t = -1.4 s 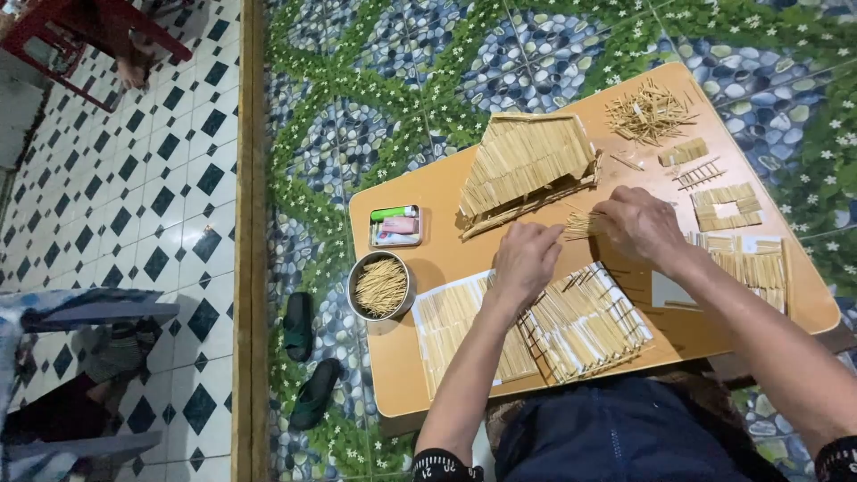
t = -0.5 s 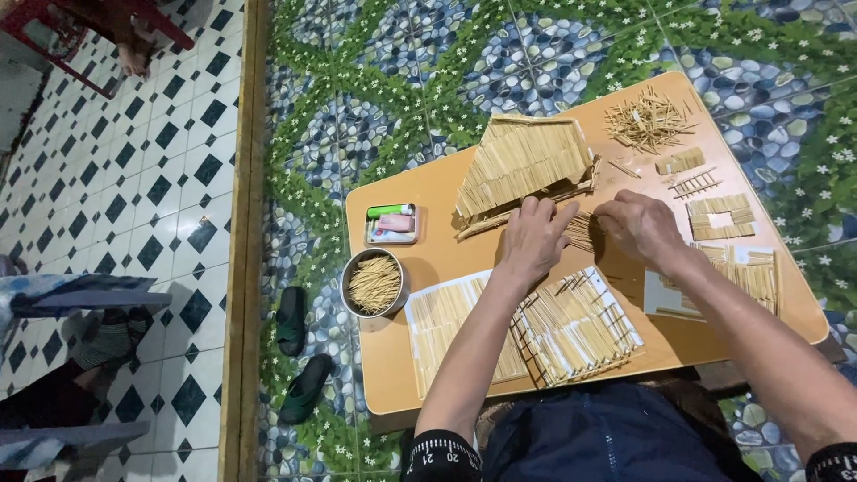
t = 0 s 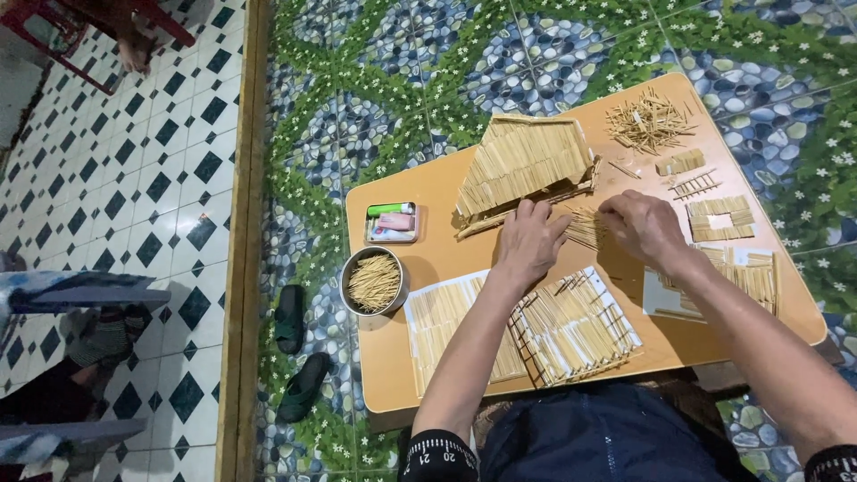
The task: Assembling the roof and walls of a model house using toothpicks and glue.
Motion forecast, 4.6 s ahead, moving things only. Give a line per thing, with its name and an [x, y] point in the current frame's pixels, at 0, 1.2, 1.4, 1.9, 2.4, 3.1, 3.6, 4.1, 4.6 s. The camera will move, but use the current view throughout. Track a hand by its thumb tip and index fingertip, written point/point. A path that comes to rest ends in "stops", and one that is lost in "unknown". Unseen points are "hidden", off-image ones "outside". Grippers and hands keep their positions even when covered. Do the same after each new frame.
pentagonal toothpick gable wall panel: [522, 159] [514, 146] [507, 130] [456, 152] [453, 145] [471, 134] [470, 134] [462, 137] [471, 141]
long toothpick base frame: [495, 220] [495, 220] [495, 220] [495, 220] [505, 189] [511, 191] [513, 191] [508, 195] [508, 195]
left hand: [565, 236]/[567, 221] [451, 184]/[449, 181] [440, 173]/[432, 161] [436, 183]/[427, 156] [441, 181]/[433, 155] [439, 181]/[438, 159] [437, 180]/[431, 155] [436, 182]/[432, 157] [443, 184]/[438, 160]
right hand: [607, 217]/[602, 213] [581, 147]/[581, 144] [577, 132]/[580, 137] [566, 161]/[581, 138] [579, 172]/[581, 155] [584, 166]/[581, 161] [554, 160]/[553, 158] [523, 186]/[541, 163] [551, 188]/[550, 188]

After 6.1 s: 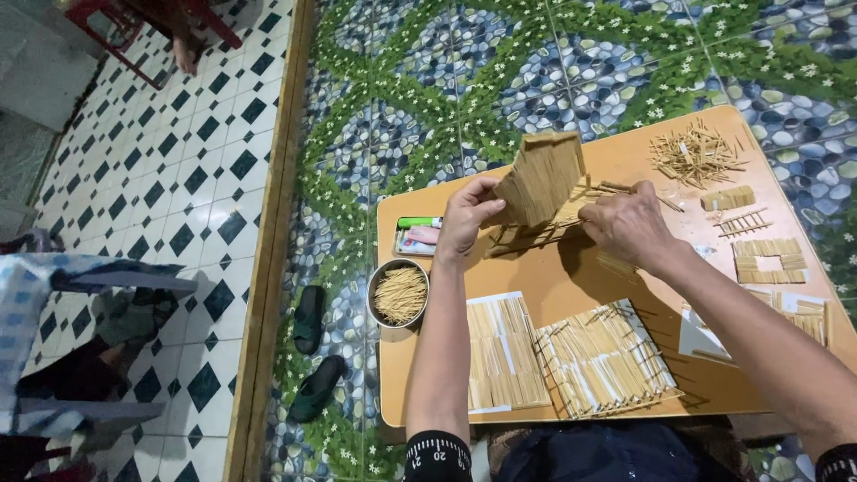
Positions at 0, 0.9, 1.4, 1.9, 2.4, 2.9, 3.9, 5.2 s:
pentagonal toothpick gable wall panel: [542, 178] [556, 177] [564, 186] stops
left hand: [507, 205]/[507, 185] [510, 198]/[509, 179] [511, 207]/[511, 187] [499, 212]/[502, 197] [495, 204]/[502, 191] [494, 212]/[496, 191] [497, 220]/[496, 194] [504, 208]/[513, 182]
right hand: [588, 228]/[597, 227] [605, 180]/[612, 165] [618, 185]/[625, 178] [621, 183]/[625, 174] [625, 185]/[625, 176] [622, 179]/[629, 169] [636, 210]/[627, 164] [632, 181]/[630, 174]

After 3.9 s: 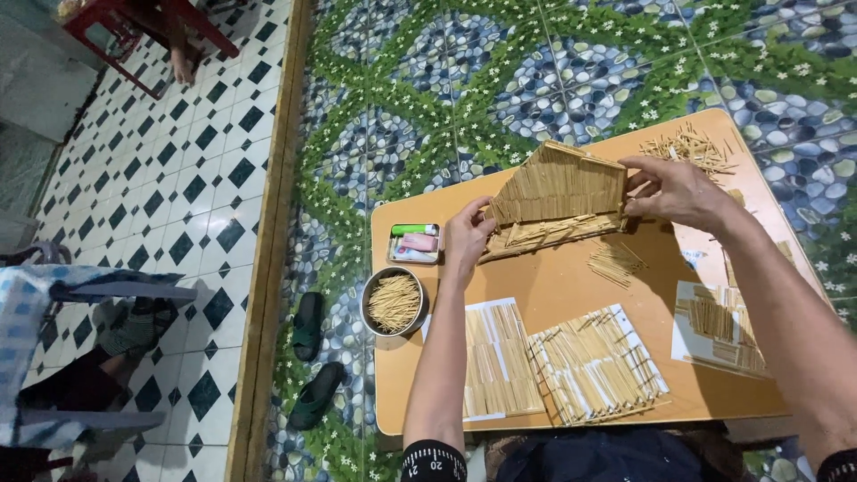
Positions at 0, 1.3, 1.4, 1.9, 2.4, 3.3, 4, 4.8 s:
left hand: [492, 225]/[491, 198] [500, 212]/[508, 186] [501, 214]/[509, 192] [500, 216]/[511, 196] [501, 208]/[512, 191] [504, 205]/[512, 188] [501, 210]/[513, 192] [501, 213]/[512, 195]
right hand: [631, 213]/[622, 167] [627, 184]/[625, 176] [627, 186]/[623, 176] [631, 194]/[616, 186] [626, 193]/[623, 183] [630, 200]/[636, 202] [630, 193]/[619, 189] [631, 188]/[622, 182]

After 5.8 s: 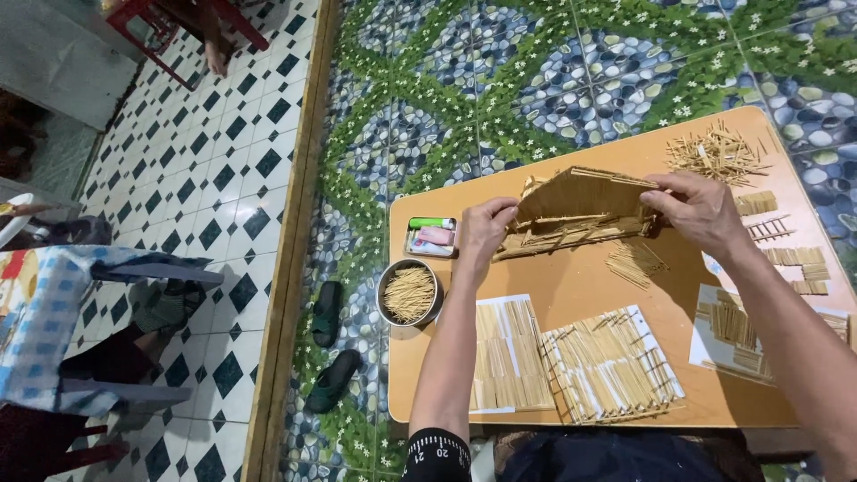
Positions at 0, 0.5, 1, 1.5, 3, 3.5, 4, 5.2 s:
left hand: [515, 212]/[520, 201] [517, 203]/[525, 194] [515, 197]/[523, 188] [518, 210]/[524, 201] [507, 235]/[505, 213] [503, 254]/[501, 227] [515, 243]/[505, 214] [514, 235]/[508, 225]
right hand: [648, 199]/[647, 182] [652, 199]/[648, 182] [654, 200]/[651, 180] [655, 196]/[652, 179] [651, 205]/[651, 205] [651, 197]/[649, 198] stops

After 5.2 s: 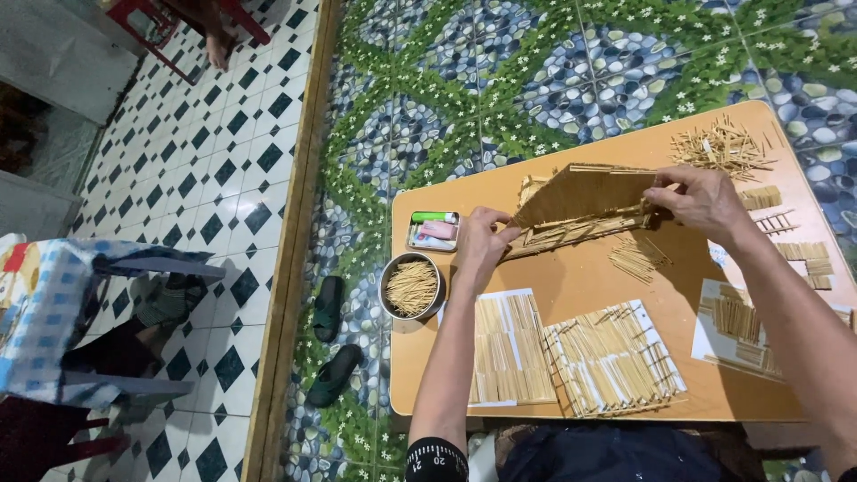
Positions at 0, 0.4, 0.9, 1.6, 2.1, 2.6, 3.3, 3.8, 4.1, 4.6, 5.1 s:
left hand: [516, 231]/[510, 221] [508, 227]/[506, 210] [509, 229]/[511, 210] [505, 208]/[510, 197] [506, 216]/[513, 212] [506, 216]/[510, 205] [506, 216]/[509, 204] [509, 218]/[511, 203] [506, 218]/[503, 197] [522, 310]/[520, 286] [499, 390]/[497, 373]
right hand: [652, 196]/[650, 194] [654, 198]/[650, 185] [655, 200]/[648, 188] [656, 196]/[650, 179] [651, 194]/[649, 188] [650, 195]/[648, 187] [652, 192]/[649, 170] [652, 196]/[648, 172] [654, 198]/[651, 168] [639, 236]/[627, 231] [654, 348]/[640, 355]

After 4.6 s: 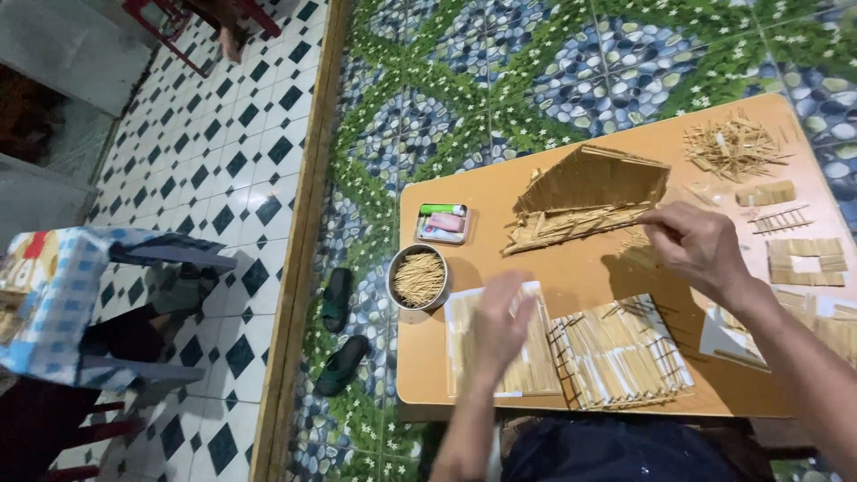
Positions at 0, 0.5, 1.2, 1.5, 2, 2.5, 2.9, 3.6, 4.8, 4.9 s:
toothpick platform with railings: [620, 352] [620, 352] [620, 352] [612, 347] [604, 327] [590, 324] [588, 323] [596, 325] [603, 329] [604, 328]
left hand: [532, 300]/[530, 276] [506, 379]/[505, 361] [508, 390]/[480, 354] [506, 386]/[482, 353] [528, 385]/[503, 341] [551, 355]/[547, 327] [554, 360]/[548, 335] [566, 372]/[553, 360] [556, 368]/[562, 340] [553, 361]/[562, 340]
right hand: [655, 228]/[643, 222] [666, 342]/[651, 348] [654, 393]/[675, 337] [670, 400]/[672, 368] [667, 384]/[663, 373] [668, 392]/[672, 369] [664, 385]/[662, 365] [642, 384]/[628, 354] [671, 372]/[678, 337] [677, 372]/[675, 342]

